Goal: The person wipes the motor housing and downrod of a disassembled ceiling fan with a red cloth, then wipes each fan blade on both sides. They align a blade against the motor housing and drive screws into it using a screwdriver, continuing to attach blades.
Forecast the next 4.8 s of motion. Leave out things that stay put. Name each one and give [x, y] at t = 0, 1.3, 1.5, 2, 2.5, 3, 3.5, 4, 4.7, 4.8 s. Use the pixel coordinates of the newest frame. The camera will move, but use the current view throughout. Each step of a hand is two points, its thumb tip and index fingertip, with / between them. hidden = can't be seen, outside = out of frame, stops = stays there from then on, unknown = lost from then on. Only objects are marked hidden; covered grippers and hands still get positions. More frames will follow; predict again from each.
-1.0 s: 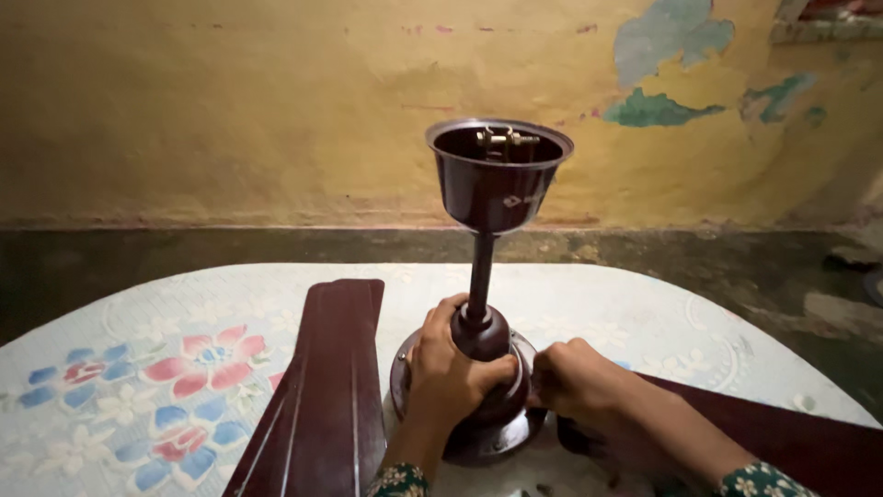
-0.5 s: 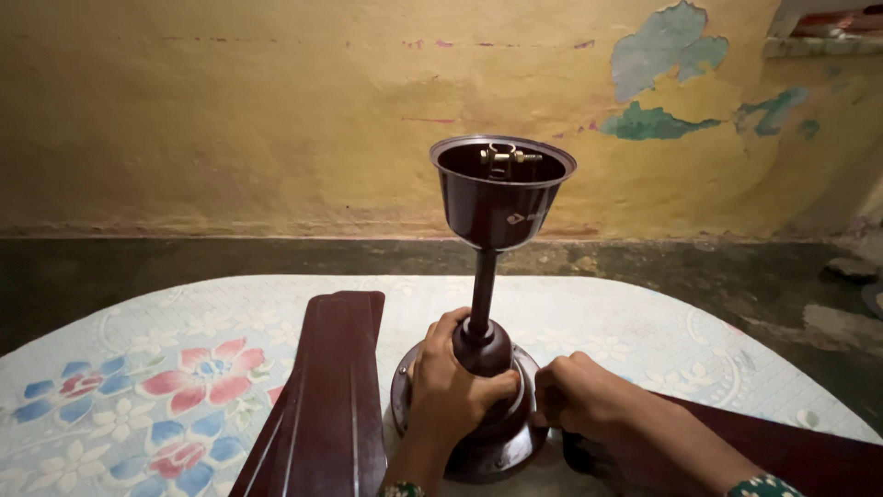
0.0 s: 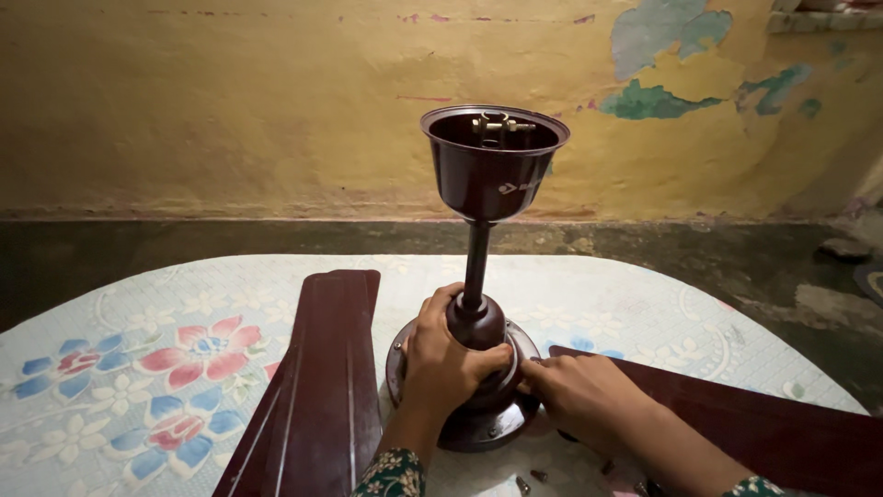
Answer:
black-handled screwdriver: [578, 431] [578, 431] [578, 431] [587, 448] [586, 340] [566, 322] [569, 319] [573, 320] [563, 320] [560, 318]
right hand: [537, 394]/[530, 380] outside/[636, 477] outside/[634, 491] [582, 447]/[563, 407] [603, 287]/[596, 263] [575, 274]/[579, 258] [577, 267]/[581, 255] [579, 268]/[587, 258] [566, 275]/[588, 273] [560, 271]/[590, 275]

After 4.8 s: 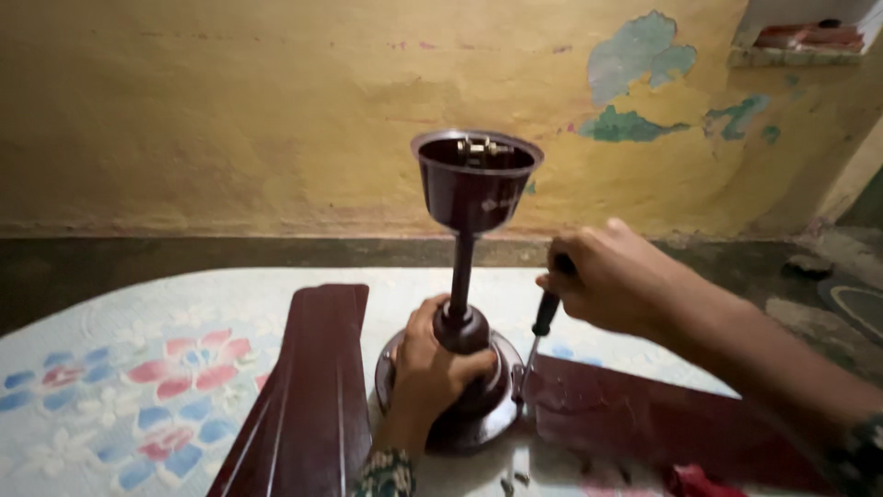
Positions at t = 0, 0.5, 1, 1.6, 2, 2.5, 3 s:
right hand: [541, 282]/[568, 285] [545, 285]/[563, 275] [598, 305]/[578, 293] [564, 312]/[550, 293] [539, 296]/[568, 283] [521, 287]/[557, 271] [518, 284]/[545, 267]

